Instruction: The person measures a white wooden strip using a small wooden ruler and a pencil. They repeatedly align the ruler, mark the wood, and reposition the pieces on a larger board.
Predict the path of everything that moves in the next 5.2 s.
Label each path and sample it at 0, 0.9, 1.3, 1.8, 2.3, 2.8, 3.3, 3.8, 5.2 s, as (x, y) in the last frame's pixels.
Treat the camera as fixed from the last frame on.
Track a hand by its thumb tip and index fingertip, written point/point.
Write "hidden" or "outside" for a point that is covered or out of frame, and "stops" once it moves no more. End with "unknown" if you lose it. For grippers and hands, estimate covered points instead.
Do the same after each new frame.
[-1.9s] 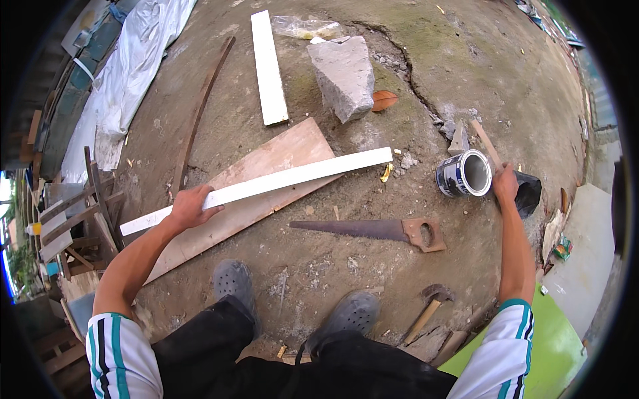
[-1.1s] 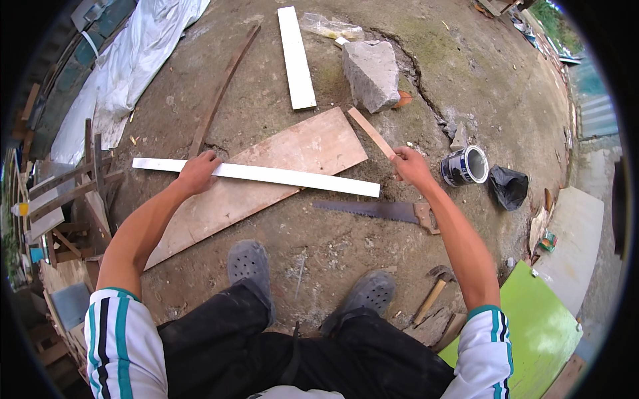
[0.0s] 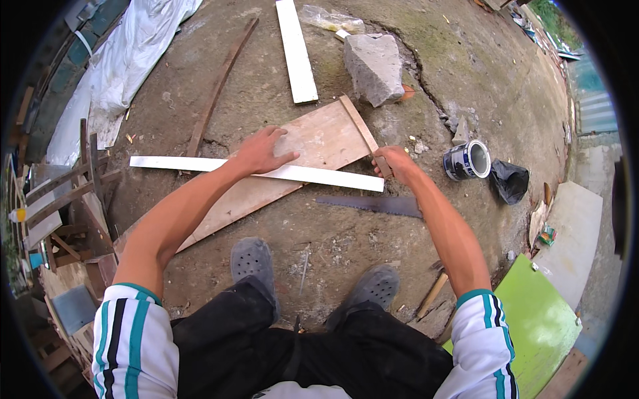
left hand: (295, 157)/(283, 132) (339, 113)/(331, 97) (340, 118)/(334, 97) (340, 119)/(334, 99) (339, 119)/(335, 99) (340, 120)/(333, 99) (337, 105)/(330, 80) (366, 124)/(359, 114) (316, 108)/(311, 96)
right hand: (376, 152)/(373, 157) (371, 156)/(370, 155) (371, 156)/(369, 158) (371, 157)/(369, 163) (369, 157)/(367, 162) (370, 156)/(366, 162) (376, 150)/(376, 156) (385, 151)/(390, 142) (379, 154)/(376, 163)

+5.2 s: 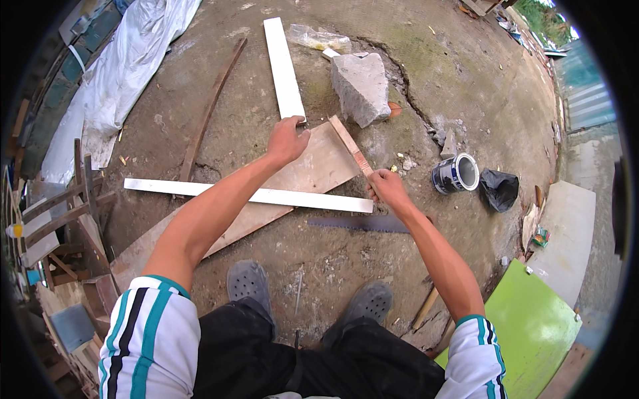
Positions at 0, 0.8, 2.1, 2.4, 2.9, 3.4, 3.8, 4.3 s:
left hand: (307, 131)/(303, 119) (328, 128)/(324, 121) (329, 121)/(328, 118) (330, 117)/(326, 116) (323, 105)/(325, 109) (325, 104)/(328, 109) (320, 123)/(320, 117) (327, 131)/(326, 122)
right hand: (370, 174)/(368, 183) (365, 176)/(363, 182) (363, 179)/(368, 172) (368, 177)/(370, 171) (364, 170)/(372, 160) (370, 169)/(373, 169) (373, 169)/(371, 172) (370, 169)/(367, 170)

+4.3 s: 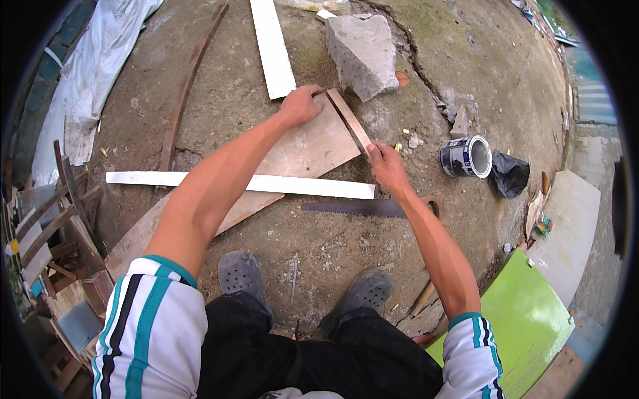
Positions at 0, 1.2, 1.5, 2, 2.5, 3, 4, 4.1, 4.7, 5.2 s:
short flat brown wooden stick (ruler): (355, 126) (351, 126) (351, 126) (350, 126) (351, 126) (364, 134) (332, 185) (333, 186) (335, 191) (336, 196)
right hand: (371, 146)/(367, 147) (363, 159)/(371, 140) (362, 158)/(371, 140) (361, 158)/(368, 144) (362, 158)/(369, 146) (377, 163)/(381, 146) (375, 207)/(375, 185) (376, 209)/(377, 188) (375, 210)/(376, 192) (375, 216)/(374, 193)

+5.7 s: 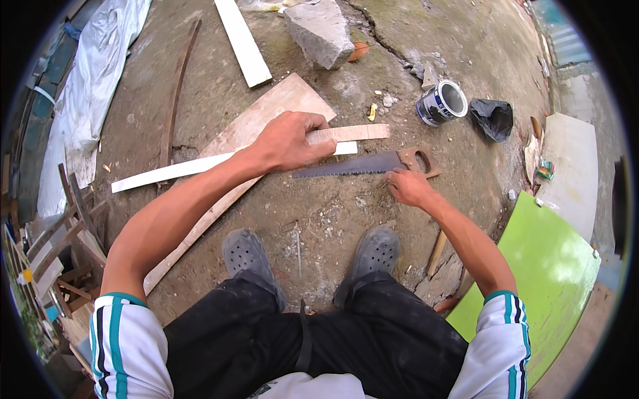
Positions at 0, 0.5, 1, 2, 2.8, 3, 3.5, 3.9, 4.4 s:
short flat brown wooden stick (ruler): (319, 136) (323, 129) (327, 122) (324, 134) (322, 119) (322, 105) (326, 70) (330, 67) (336, 67)
small metal nail: hidden hidden hidden hidden hidden (363, 139) (343, 65) (344, 65) (354, 62)
left hand: (329, 144)/(315, 141) (332, 136)/(319, 137) (344, 127)/(329, 133) (344, 133)/(334, 137) (339, 123)/(330, 123) (341, 105)/(331, 108) (336, 64)/(343, 71) (338, 64)/(342, 63) (344, 63)/(348, 63)
right hand: (393, 185)/(388, 178) (392, 189)/(391, 186) (377, 178)/(381, 175) (392, 189)/(393, 184) (379, 177)/(381, 169) (367, 142)/(364, 136) (350, 69)/(346, 71) (352, 68)/(348, 70) (361, 65)/(355, 68)

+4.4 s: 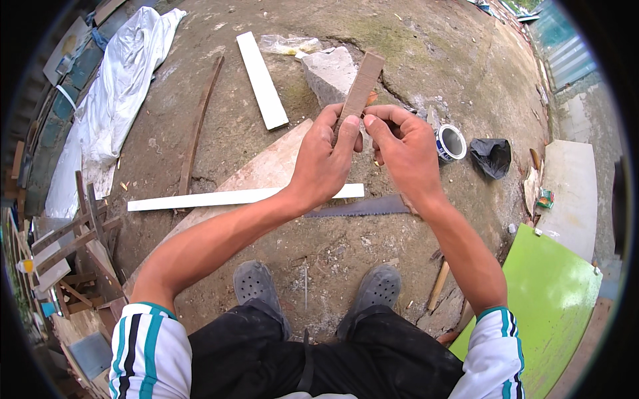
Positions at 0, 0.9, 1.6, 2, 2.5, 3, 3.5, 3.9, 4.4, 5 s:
short flat brown wooden stick (ruler): (346, 122) (346, 122) (333, 114) (346, 116) (349, 131) (368, 94) (366, 96) (367, 98) (366, 101) (362, 104)
left hand: (354, 119)/(357, 118) (345, 119)/(356, 117) (328, 107)/(331, 96) (268, 71)/(267, 65) (340, 134)/(340, 140) (358, 108)/(365, 109) (354, 113)/(362, 115) (353, 116)/(361, 109) (354, 118)/(361, 113) (352, 120)/(359, 116)
right hand: (368, 121)/(363, 123) (365, 124)/(378, 112) (369, 124)/(377, 115) (384, 125)/(389, 114) (397, 114)/(398, 103) (369, 113)/(374, 109) (369, 113)/(377, 110) (368, 115)/(385, 99) (365, 115)/(372, 105) (364, 119)/(366, 114)

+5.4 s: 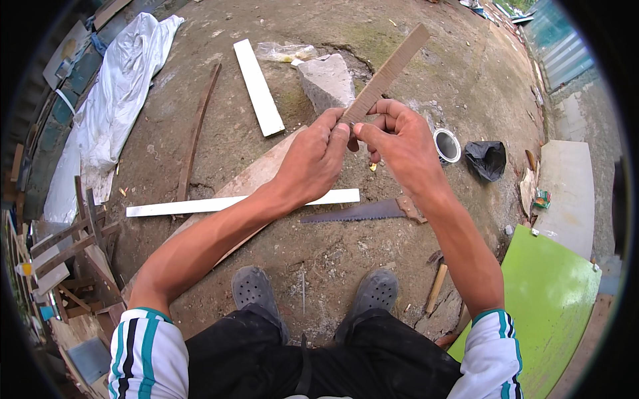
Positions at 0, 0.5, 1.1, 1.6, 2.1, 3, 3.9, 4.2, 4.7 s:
short flat brown wooden stick (ruler): (355, 112) (329, 84) (329, 76) (332, 76) (337, 83) (334, 87) (343, 90) (344, 92) (302, 64)
small metal nail: (350, 126) (377, 127) (325, 90) (324, 87) (331, 99) (336, 104) (336, 103) (337, 105) hidden
left hand: (345, 126)/(354, 119) (318, 97)/(332, 99) (318, 90)/(332, 86) (319, 91)/(329, 82) (325, 97)/(330, 89) (322, 99)/(331, 100) (331, 104)/(331, 95) (330, 104)/(331, 94) (292, 75)/(309, 81)
right hand: (359, 127)/(359, 118) (368, 131)/(365, 125) (332, 93)/(340, 87) (331, 90)/(351, 74) (336, 99)/(343, 88) (343, 109)/(356, 85) (343, 104)/(358, 86) (344, 104)/(359, 86) (359, 123)/(360, 108)

